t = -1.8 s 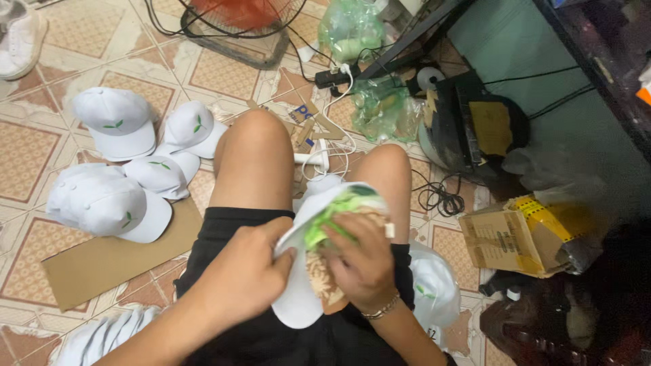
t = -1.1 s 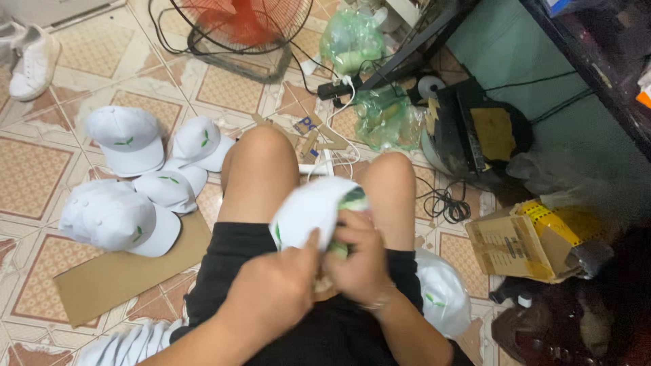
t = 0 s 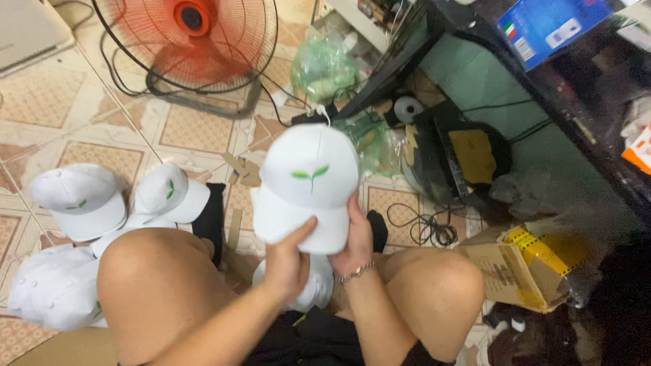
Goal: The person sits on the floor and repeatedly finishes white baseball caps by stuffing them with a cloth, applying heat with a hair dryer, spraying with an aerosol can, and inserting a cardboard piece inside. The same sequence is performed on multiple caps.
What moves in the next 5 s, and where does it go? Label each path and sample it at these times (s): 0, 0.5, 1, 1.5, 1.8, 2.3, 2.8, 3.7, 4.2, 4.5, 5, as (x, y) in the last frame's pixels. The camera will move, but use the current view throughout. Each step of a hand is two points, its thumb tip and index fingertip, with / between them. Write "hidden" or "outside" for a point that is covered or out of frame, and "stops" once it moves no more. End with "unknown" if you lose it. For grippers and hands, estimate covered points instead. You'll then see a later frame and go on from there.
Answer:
white baseball cap with green sprout logo: (307, 188) (264, 85) (203, 129) (244, 100) (297, 99) (307, 89) (309, 100) (308, 116) (310, 116) (310, 119) (310, 111)
white hair dryer-style handheld steamer: (288, 211) (288, 211) (271, 205) (356, 140) (458, 162) (463, 168) (450, 152) (434, 154) (429, 154) (418, 165) (424, 150)
left hand: (310, 220)/(303, 195) (261, 111)/(263, 101) (208, 137)/(202, 135) (236, 131)/(230, 113) (237, 124)/(261, 103) (250, 103)/(275, 82) (255, 112)/(277, 95) (253, 134)/(283, 105) (256, 131)/(286, 106) (255, 133)/(284, 109) (251, 134)/(283, 105)
right hand: (356, 193)/(335, 181) (298, 226)/(297, 230) (280, 217)/(278, 206) (337, 144)/(335, 140) (431, 156)/(421, 161) (427, 176)/(419, 176) (431, 160)/(422, 154) (411, 162)/(402, 164) (401, 165)/(397, 164) (400, 174)/(402, 157) (398, 169)/(393, 170)

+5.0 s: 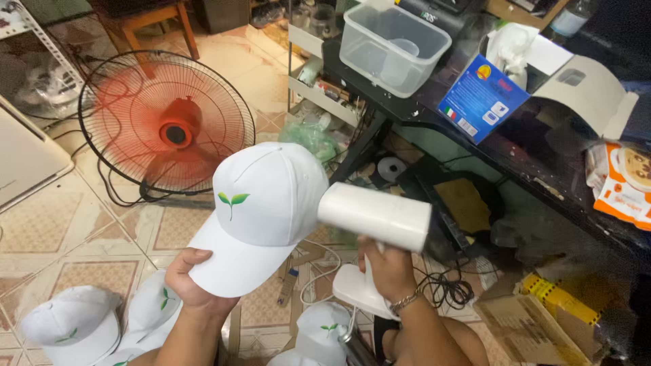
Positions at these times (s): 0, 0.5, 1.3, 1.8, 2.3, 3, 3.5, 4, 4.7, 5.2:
white baseball cap with green sprout logo: (259, 217) (268, 222) (270, 228) (263, 228) (259, 228) (259, 229) (264, 231) (281, 222) (278, 224) (271, 222)
white hair dryer-style handheld steamer: (372, 230) (383, 210) (374, 231) (347, 249) (356, 232) (355, 242) (377, 226) (359, 244) (362, 236) (361, 236)
left hand: (201, 255)/(236, 214) (208, 254)/(243, 218) (227, 257)/(252, 221) (262, 264)/(263, 262) (247, 265)/(257, 250) (243, 268)/(256, 243) (238, 271)/(257, 247) (265, 272)/(276, 218) (258, 274)/(269, 243) (251, 276)/(263, 248)
right hand: (360, 246)/(356, 247) (369, 226)/(368, 232) (365, 240)/(361, 241) (336, 256)/(337, 239) (336, 247)/(335, 239) (343, 256)/(339, 250) (361, 237)/(360, 242) (350, 249)/(347, 251) (354, 242)/(358, 238) (348, 248)/(353, 248)

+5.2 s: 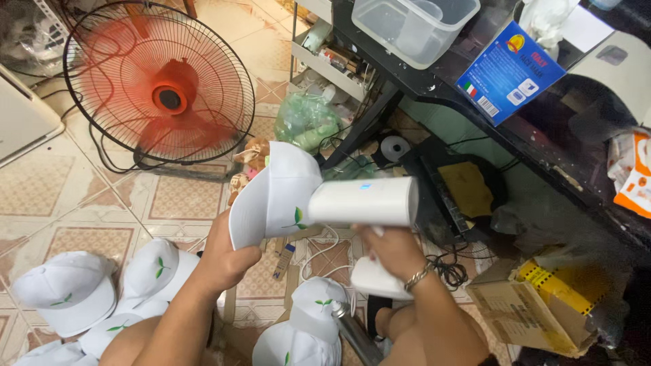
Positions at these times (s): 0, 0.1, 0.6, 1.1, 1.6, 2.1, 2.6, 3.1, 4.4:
white baseball cap with green sprout logo: (275, 195) (276, 194) (271, 195) (273, 188) (275, 199) (297, 207) (310, 219) (295, 231) (291, 243)
brown and green patterned cloth: (249, 165) (250, 162) (247, 161) (247, 154) (252, 166) (269, 181) (290, 188) (288, 191) (286, 203)
white hair dryer-style handheld steamer: (366, 213) (373, 205) (354, 225) (367, 211) (353, 234) (369, 215) (390, 198) (367, 222) (390, 201)
left hand: (253, 251)/(265, 222) (254, 250)/(264, 224) (249, 249)/(266, 216) (251, 244)/(262, 225) (258, 247)/(273, 210) (268, 264)/(295, 215) (255, 269)/(295, 234) (252, 275)/(296, 234) (224, 289)/(265, 245)
right hand: (352, 225)/(357, 225) (354, 223)/(359, 226) (350, 229)/(349, 222) (353, 234)/(355, 227) (345, 248)/(344, 225) (357, 232)/(358, 218) (374, 224)/(378, 201) (371, 232)/(364, 212) (386, 225)/(381, 209)

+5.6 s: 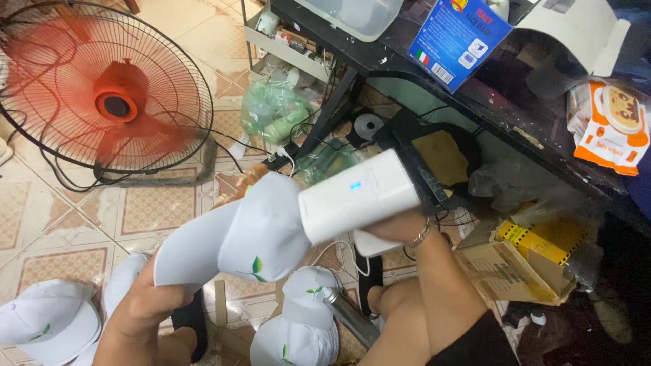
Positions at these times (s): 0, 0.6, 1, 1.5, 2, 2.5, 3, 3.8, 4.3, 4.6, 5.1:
white baseball cap with green sprout logo: (242, 234) (234, 226) (225, 210) (233, 206) (229, 208) (229, 208) (232, 205) (227, 207) (231, 208) (236, 211) (230, 213)
white hair dryer-style handheld steamer: (360, 201) (371, 183) (376, 195) (357, 193) (357, 205) (347, 226) (362, 202) (350, 215) (330, 233) (341, 217) (330, 226)
left hand: (180, 295)/(206, 245) (169, 277)/(194, 227) (168, 258)/(193, 210) (186, 251)/(215, 207) (169, 259)/(203, 207) (171, 258)/(205, 207) (173, 258)/(208, 208) (180, 256)/(206, 207) (229, 257)/(235, 222) (239, 259)/(245, 235) (238, 259)/(244, 240)
right hand: (359, 215)/(356, 193) (363, 211)/(363, 190) (360, 213)/(364, 183) (336, 209)/(345, 194) (344, 217)/(349, 204) (329, 232)/(335, 206) (339, 222)/(341, 204) (335, 223)/(338, 204) (319, 236)/(320, 215) (325, 228)/(326, 214) (314, 238)/(315, 224)

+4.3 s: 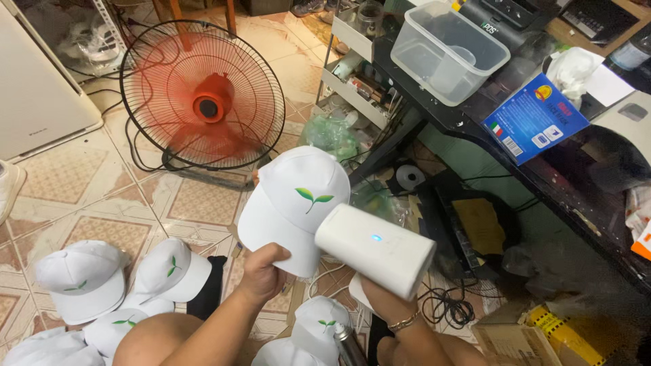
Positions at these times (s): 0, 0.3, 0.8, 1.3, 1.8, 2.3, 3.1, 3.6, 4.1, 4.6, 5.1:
white baseball cap with green sprout logo: (294, 208) (297, 212) (292, 213) (290, 210) (284, 214) (282, 204) (243, 182) (270, 197) (307, 209) (345, 225) outside
brown and green patterned cloth: hidden hidden hidden hidden hidden hidden hidden hidden hidden (310, 179) outside
white hair dryer-style handheld steamer: (374, 254) (384, 242) (373, 248) (381, 234) (369, 250) (389, 236) (308, 243) (335, 263) stops
left hand: (283, 252)/(294, 222) (291, 256)/(299, 236) (291, 257)/(298, 241) (291, 257)/(298, 241) (277, 260)/(286, 247) (266, 249)/(275, 231) (240, 233)/(239, 211) (229, 225)/(256, 209) (271, 241)/(294, 210) (316, 289)/(332, 242) outside
right hand: (365, 255)/(369, 235) (369, 248)/(372, 235) (358, 256)/(361, 243) (358, 246)/(364, 248) (359, 249)/(365, 232) (364, 245)/(373, 246) (316, 264)/(322, 252) (315, 275)/(325, 261) (342, 326)/(356, 327) (396, 245)/(393, 239) outside

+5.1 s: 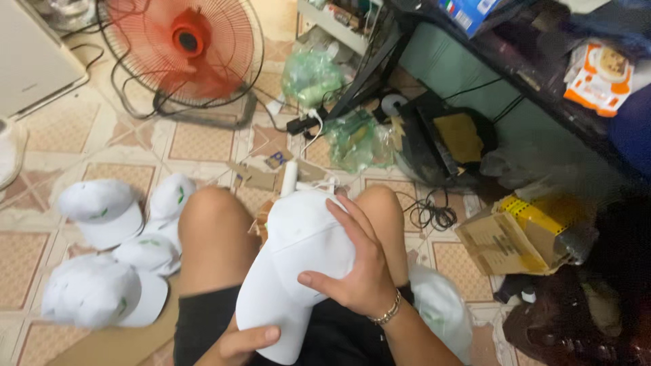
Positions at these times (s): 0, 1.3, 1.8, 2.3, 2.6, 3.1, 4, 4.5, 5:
white baseball cap with green sprout logo: (297, 266) (263, 172) (258, 152) (265, 184) (282, 210) (280, 209) (281, 210) (286, 209) (280, 212)
brown and green patterned cloth: (262, 218) hidden hidden hidden hidden (235, 171) (236, 173) (242, 182) (231, 187)
silver aerosol can: hidden (334, 233) (343, 178) (374, 243) (379, 286) (385, 263) (376, 254) (336, 248) (328, 265)
left hand: (270, 333)/(291, 275) (238, 195)/(251, 182) (240, 181)/(249, 161) (241, 207)/(252, 180) (271, 257)/(278, 221) (283, 276)/(268, 221) (284, 277)/(276, 233) (301, 280)/(294, 249) (293, 271)/(292, 237)
right hand: (301, 278)/(331, 202) (328, 253)/(351, 232) (345, 169)/(374, 162) (395, 221)/(390, 171) (396, 258)/(393, 192) (362, 231)/(382, 181) (338, 231)/(346, 180) (324, 246)/(321, 203) (325, 255)/(325, 215)

